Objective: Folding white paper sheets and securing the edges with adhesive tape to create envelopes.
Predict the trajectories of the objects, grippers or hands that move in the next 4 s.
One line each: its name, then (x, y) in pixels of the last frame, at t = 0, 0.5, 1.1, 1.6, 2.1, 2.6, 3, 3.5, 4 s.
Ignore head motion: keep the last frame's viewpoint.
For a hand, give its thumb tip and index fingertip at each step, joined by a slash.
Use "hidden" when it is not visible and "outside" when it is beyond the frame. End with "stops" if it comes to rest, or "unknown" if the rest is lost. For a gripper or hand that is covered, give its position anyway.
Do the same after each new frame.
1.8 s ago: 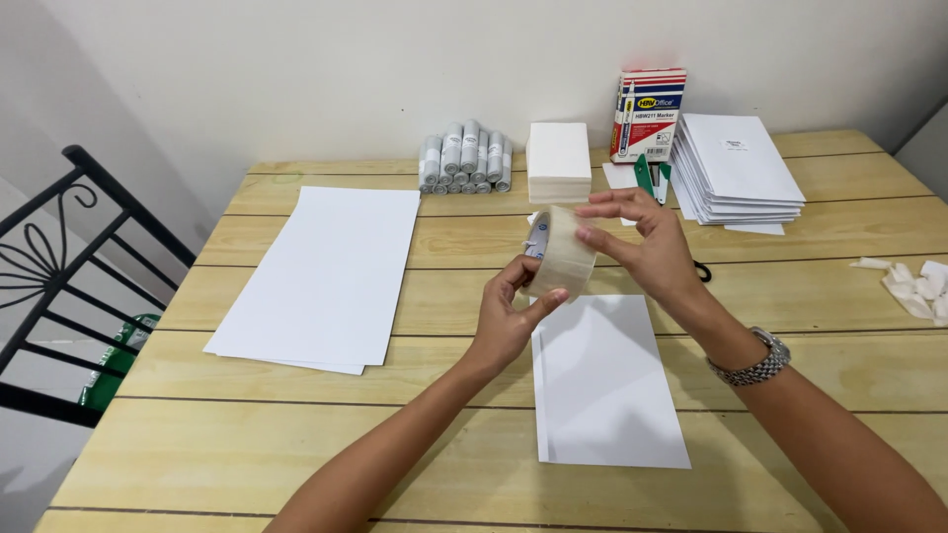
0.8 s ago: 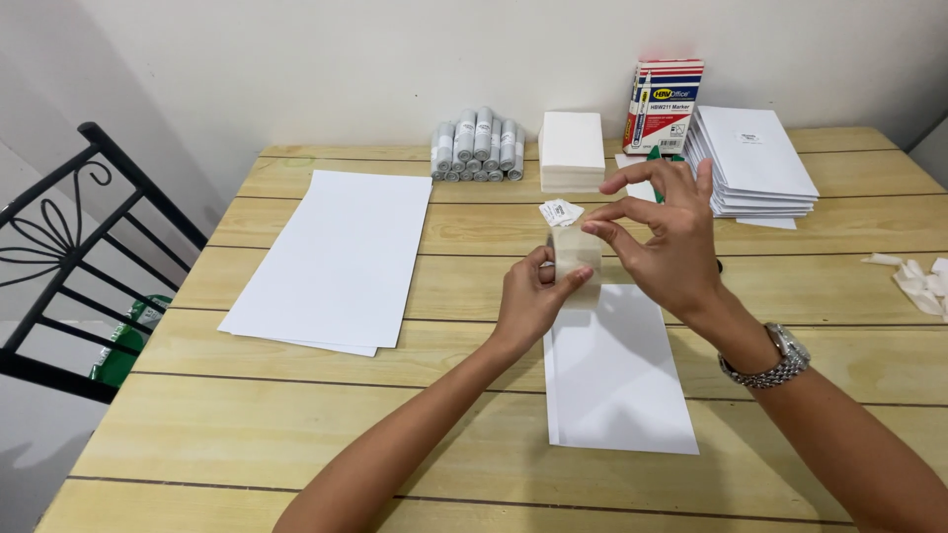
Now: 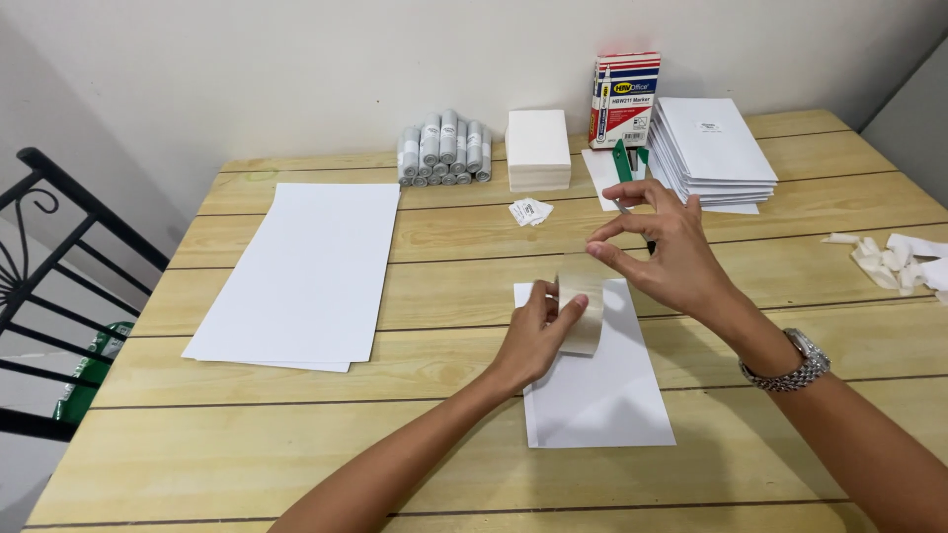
black-handled scissors: (663, 247) (663, 247) (663, 247) (657, 244) (667, 248) (711, 249) (659, 257) stops
left hand: (584, 299)/(562, 298) (574, 250)/(565, 235) (577, 251)/(572, 253) (553, 265)/(570, 254) (541, 257)/(565, 242) (540, 243)/(565, 237) (541, 246)/(568, 245) stops
right hand: (592, 249)/(596, 244) (602, 258)/(593, 246) (641, 254)/(646, 176) (674, 269)/(674, 248) (665, 270)/(683, 263) (731, 283)/(701, 260) (691, 290)/(658, 263) stops

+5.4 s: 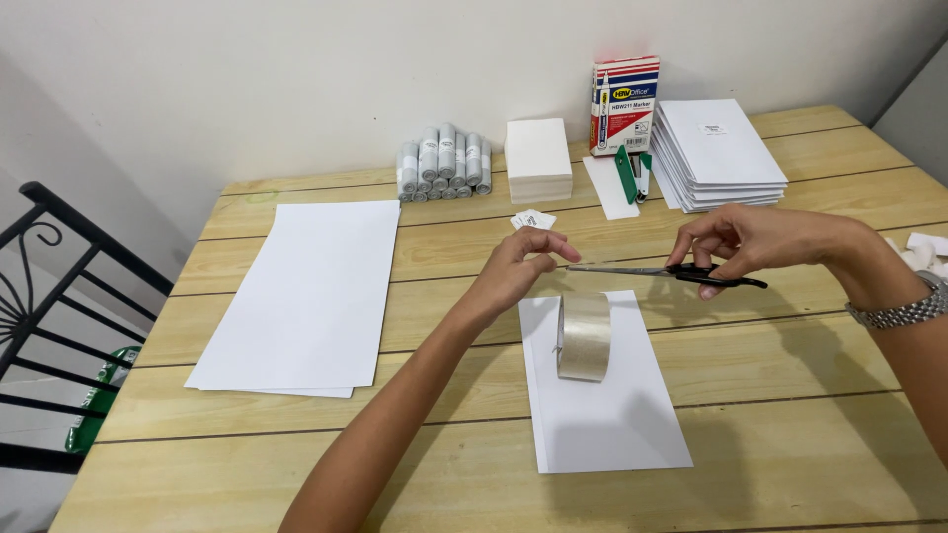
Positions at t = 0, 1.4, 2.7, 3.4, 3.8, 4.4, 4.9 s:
clear tape roll: (584, 336) (587, 321) (460, 278) (450, 272) stops
black-handled scissors: (671, 272) (662, 254) (671, 256) (655, 254) stops
strip of clear tape: hidden hidden (477, 236) (510, 268) (534, 290) (528, 318) (540, 306)
left hand: (548, 263)/(576, 258) (581, 333)/(543, 269) (425, 309)/(469, 247) (475, 331)/(493, 276) (478, 355)/(516, 303) (508, 424)/(512, 330) (530, 423)/(524, 368)
right hand: (697, 298)/(672, 279) (681, 270)/(665, 258) (689, 271)/(693, 266) (651, 256)/(655, 254) (543, 288)/(540, 274) (542, 305)/(544, 307) (557, 278)/(550, 293)

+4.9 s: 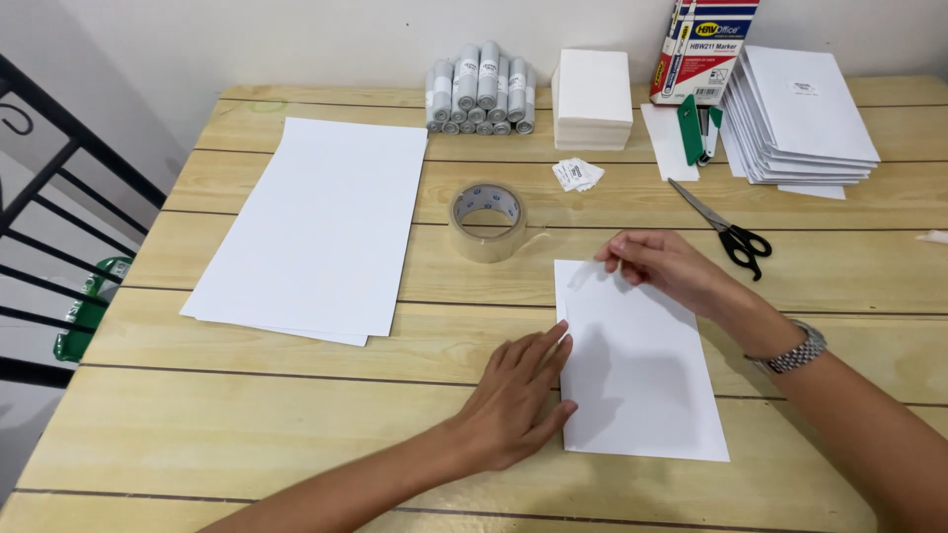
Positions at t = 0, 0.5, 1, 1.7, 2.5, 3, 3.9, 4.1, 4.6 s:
strip of clear tape: (587, 274) (573, 285) (574, 288) (573, 313) (573, 316) (576, 321) (568, 321) stops
left hand: (572, 406)/(570, 343) (577, 387)/(569, 325) (586, 437)/(568, 361) (586, 437)/(568, 360) (587, 436)/(567, 359) (586, 436)/(568, 360) (589, 433)/(566, 373) stops
right hand: (613, 245)/(600, 260) (604, 249)/(587, 271) (594, 259)/(584, 279) (568, 285)/(576, 313) (566, 289)/(575, 315) (567, 290)/(576, 316) (561, 309)/(572, 317) (558, 329)/(573, 317) (559, 332)/(591, 290)

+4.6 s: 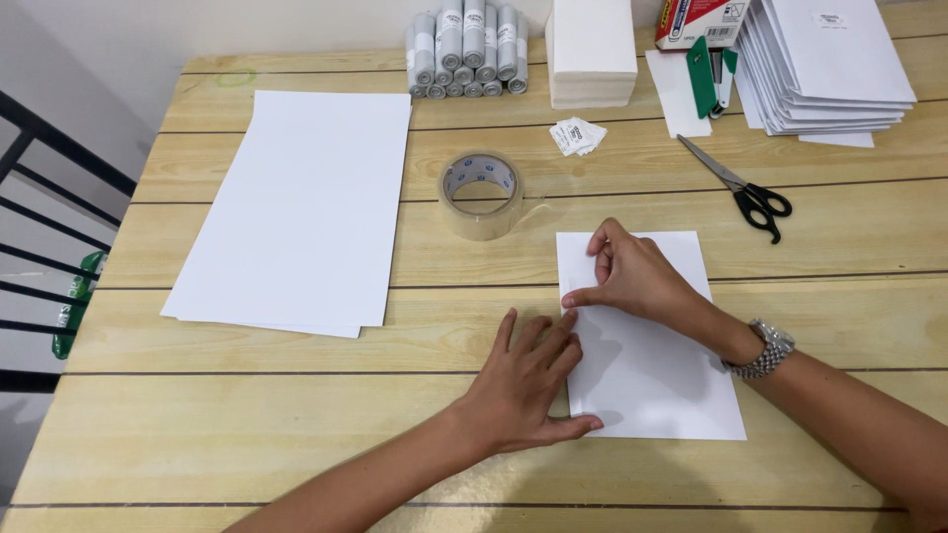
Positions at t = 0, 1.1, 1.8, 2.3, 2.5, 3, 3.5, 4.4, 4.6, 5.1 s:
clear tape roll: (480, 195) (480, 195) (480, 195) (480, 195) (481, 189) (496, 175) (631, 216) (637, 258) (651, 256) (705, 272)
folded white paper sheet: (643, 333) (643, 333) (639, 296) stops
left hand: (598, 424)/(570, 354) (598, 428)/(573, 343) (578, 384)/(564, 313) (542, 192)/(544, 167) (549, 192)/(545, 170) (526, 151)/(521, 152) (641, 120)/(626, 117) (614, 156)/(613, 151) (630, 156)/(629, 148) (695, 126)/(682, 118)
right hand: (561, 308)/(595, 261) (566, 295)/(587, 246) (572, 242)/(579, 205) (670, 301)/(658, 255) (700, 308)/(687, 263) (681, 310)/(667, 277) (608, 300)/(652, 209) (628, 300)/(624, 275) (635, 292)/(631, 276) (660, 274)/(662, 282)

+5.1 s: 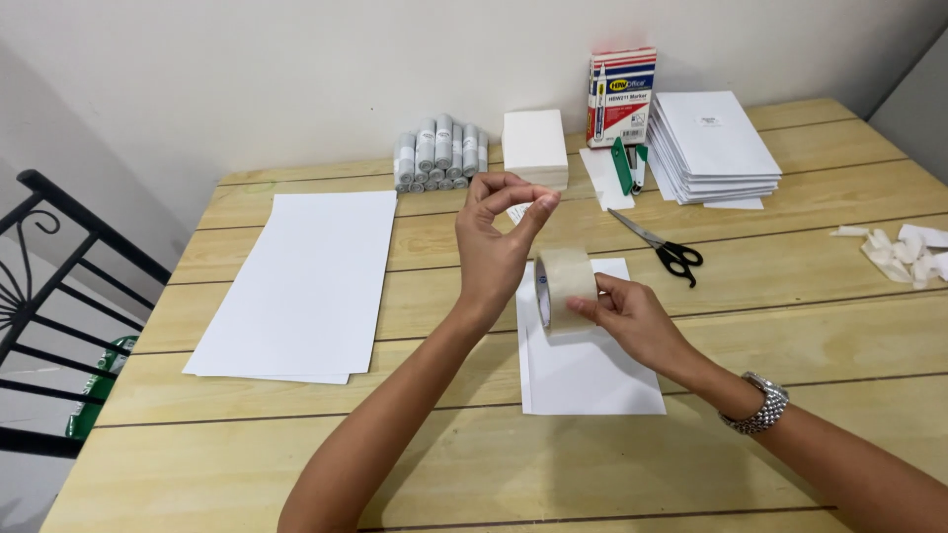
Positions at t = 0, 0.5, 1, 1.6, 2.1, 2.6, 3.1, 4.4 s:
clear tape roll: (566, 289) (566, 299) (567, 302) (568, 310) (559, 316) stops
black-handled scissors: (659, 246) (659, 246) (659, 246) (659, 246) (659, 246) (661, 251) (706, 240) (659, 237)
left hand: (555, 198)/(550, 194) (557, 209)/(554, 205) (565, 213)/(560, 205) (568, 217)/(566, 210) (518, 202)/(559, 207) (515, 204)/(567, 215) (506, 206)/(560, 222) (500, 207)/(556, 222)
right hand: (564, 304)/(570, 312) (572, 310)/(576, 319) (563, 313)/(573, 325) (587, 303)/(587, 317) (678, 266)/(680, 249) (686, 270)/(690, 257) (754, 275)/(700, 231) (700, 261)/(657, 227)

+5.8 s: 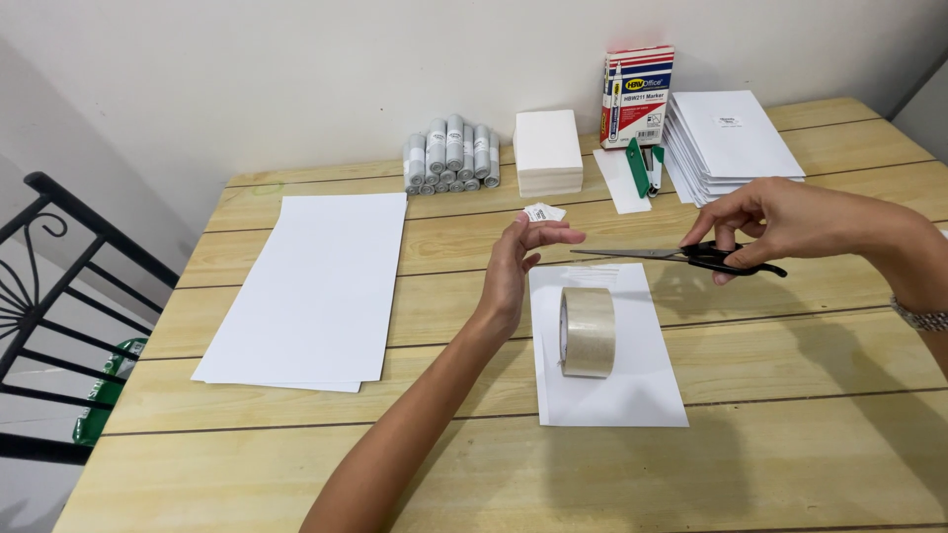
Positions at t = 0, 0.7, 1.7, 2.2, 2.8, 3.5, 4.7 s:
clear tape roll: (587, 332) (587, 324) (559, 285) (477, 267) (462, 262) stops
black-handled scissors: (681, 255) (672, 234) (664, 267) (687, 256) (685, 259) stops
strip of clear tape: hidden hidden hidden (473, 213) (476, 221) (542, 262) (558, 310)
left hand: (520, 215)/(578, 238) (589, 344)/(525, 278) (531, 323)/(502, 239) (456, 292)/(466, 225) (443, 293)/(471, 233) (485, 320)/(521, 266) (539, 388)/(540, 347)
right hand: (718, 266)/(683, 256) (707, 246)/(677, 236) (688, 286)/(667, 274) (697, 280)/(704, 254) (706, 283)/(707, 273) (564, 265)/(557, 250) (580, 279)/(573, 289)

